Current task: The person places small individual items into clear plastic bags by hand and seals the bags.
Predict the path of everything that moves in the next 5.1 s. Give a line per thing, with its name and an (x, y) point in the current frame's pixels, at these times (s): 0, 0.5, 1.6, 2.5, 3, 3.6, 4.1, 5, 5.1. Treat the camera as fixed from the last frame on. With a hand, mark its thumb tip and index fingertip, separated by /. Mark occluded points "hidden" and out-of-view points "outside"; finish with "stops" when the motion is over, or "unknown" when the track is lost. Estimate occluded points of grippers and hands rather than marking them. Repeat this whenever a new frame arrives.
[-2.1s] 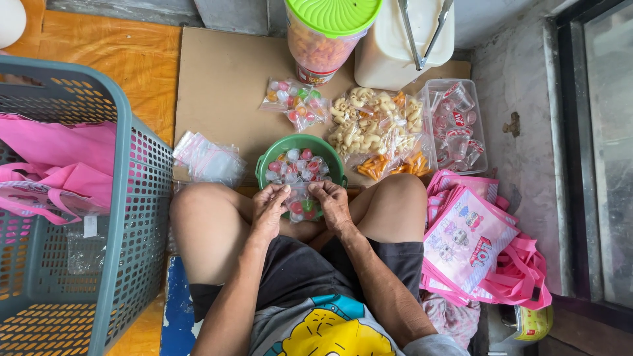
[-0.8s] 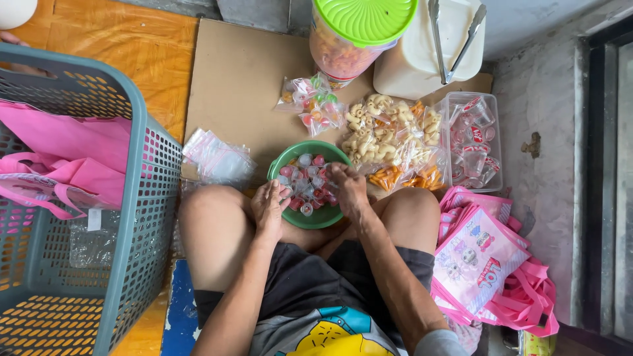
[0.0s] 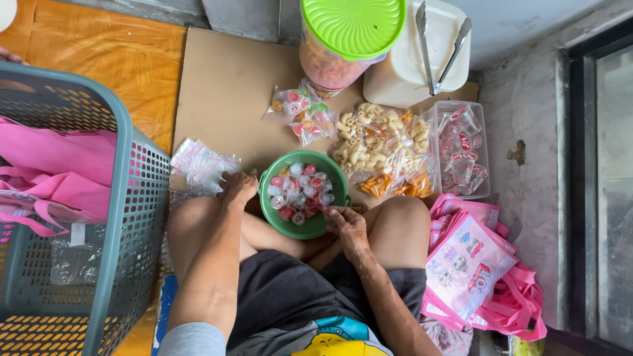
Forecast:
small clear plastic bag: (220, 174) (240, 165) (304, 226) (298, 224) stops
left hand: (254, 170)/(240, 177) (245, 164)/(241, 157) (308, 225)/(297, 216) (297, 222)/(291, 213) (298, 223)/(292, 212) (299, 227)/(299, 217) (294, 229)/(291, 219) stops
right hand: (331, 210)/(327, 209) (326, 205)/(323, 204) (305, 232)/(308, 232) (295, 240)/(303, 231) (302, 232)/(304, 230) (301, 235)/(305, 230) stops

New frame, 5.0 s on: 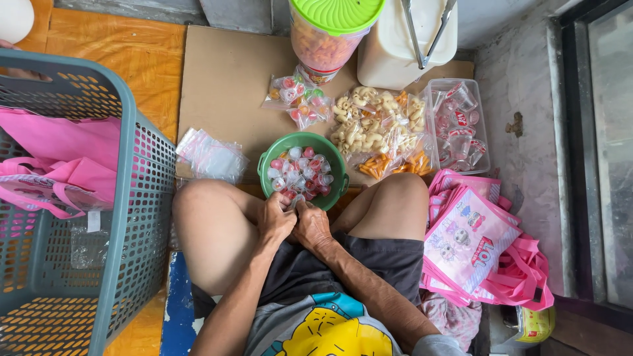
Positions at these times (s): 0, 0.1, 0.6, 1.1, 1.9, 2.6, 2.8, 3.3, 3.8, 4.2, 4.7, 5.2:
small clear plastic bag: (295, 202) (295, 200) (297, 199) (297, 196) (279, 194) (263, 190) (264, 190) (264, 189) (268, 181) (262, 178) (267, 174) (269, 175)
white jelly cup: hidden hidden hidden hidden hidden hidden hidden (288, 197) (283, 194) (260, 174) stops
left hand: (290, 207)/(290, 204) (290, 206)/(290, 202) (294, 205)/(294, 204) (291, 200)/(290, 200) (285, 178)/(295, 185) (263, 172)/(271, 177) (262, 171)/(271, 176) (268, 169)/(276, 175) (283, 170)/(283, 171) (272, 171)/(274, 170) (253, 169)/(274, 167) (257, 168)/(276, 168)
right hand: (293, 219)/(298, 212) (296, 217)/(300, 210) (302, 207)/(304, 208) (303, 203)/(305, 202) (284, 210)/(286, 205) (293, 203)/(302, 194) (302, 203)/(302, 194) (292, 203)/(295, 195) (288, 194)/(285, 190) (295, 194)/(293, 190) (284, 204)/(289, 194) (285, 196)/(300, 192)

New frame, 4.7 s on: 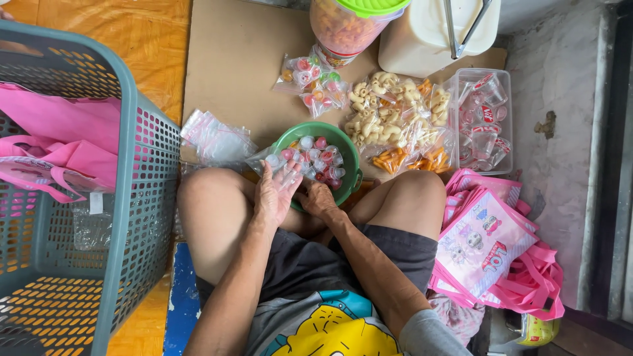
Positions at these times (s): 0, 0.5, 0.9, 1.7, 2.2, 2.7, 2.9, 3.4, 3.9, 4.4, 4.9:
small clear plastic bag: (275, 165) (277, 167) (285, 167) (291, 176) (295, 177) (286, 177) stops
white jelly cup: (272, 161) (271, 162) (282, 162) (286, 167) (290, 164) (277, 162) (275, 164) (275, 165) (274, 166) (271, 161) (276, 165)
pink-red jelly cup: hidden (293, 169) (293, 174) (289, 179) (286, 177) hidden hidden hidden hidden (266, 175) (268, 178)
dark purple jelly cup: hidden hidden hidden hidden hidden hidden hidden hidden hidden (319, 186) (303, 190)
left hand: (261, 160)/(283, 157) (265, 160)/(285, 160) (280, 162)/(296, 155) (280, 167)/(288, 159) (283, 165)/(292, 159) (278, 163)/(276, 162) (277, 165)/(275, 163) (275, 165)/(275, 165) (271, 164)/(274, 164) (291, 167)/(279, 160) (297, 171)/(284, 162)
right hand: (290, 194)/(296, 184) (294, 190)/(309, 187) (295, 187)/(297, 183) (309, 194)/(303, 197) (306, 196)/(302, 203) (323, 182)/(317, 177) (318, 182)/(317, 161) (322, 170)/(327, 163) (307, 182)/(311, 179) (327, 179)/(324, 183) (306, 189)/(307, 187)

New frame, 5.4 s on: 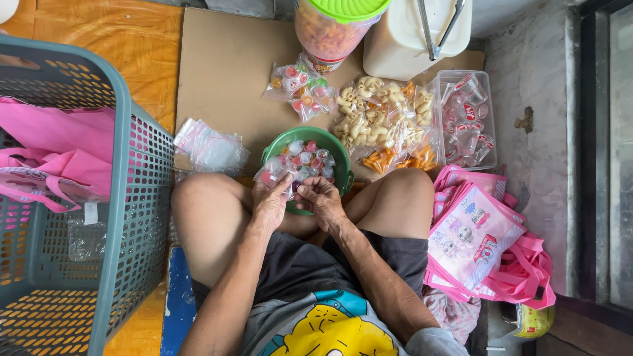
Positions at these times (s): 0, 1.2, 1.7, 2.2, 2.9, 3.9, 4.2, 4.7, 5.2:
white jelly cup: (273, 166) (276, 165) (263, 163) (260, 162) (257, 164) (258, 165) (257, 164) (259, 164) (262, 166)
dark purple jelly cup: (296, 186) (284, 175) (274, 169) (271, 168) (268, 170) (270, 171) stops
left hand: (295, 173)/(282, 163) (297, 174)/(284, 163) (280, 170)/(271, 163) (276, 169)/(269, 165) (272, 171)/(271, 166) (271, 170)/(269, 166) (271, 169)/(267, 167) (277, 170)/(269, 165) (284, 171)/(269, 163)
right hand: (298, 188)/(302, 185) (301, 183)/(304, 179) (309, 176)/(307, 169) (295, 176)/(305, 167) (296, 186)/(295, 174) (295, 193)/(297, 184) (289, 196)/(295, 189) (293, 195)/(297, 186) (292, 188)/(296, 180)

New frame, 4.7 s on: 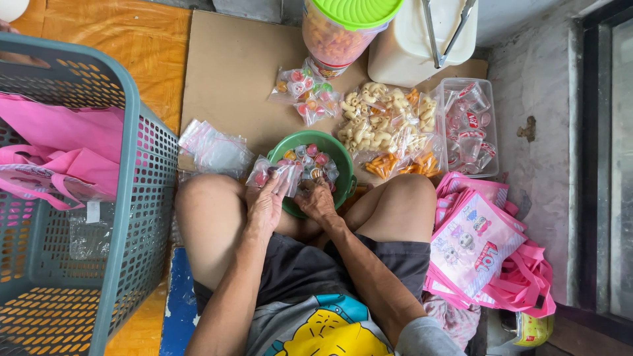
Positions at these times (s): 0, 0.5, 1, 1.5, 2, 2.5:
right hand: (295, 197)/(299, 189) (294, 190)/(298, 182) (296, 190)/(299, 184) (300, 190)/(302, 182) (298, 192)/(299, 183) (302, 186)/(300, 176)

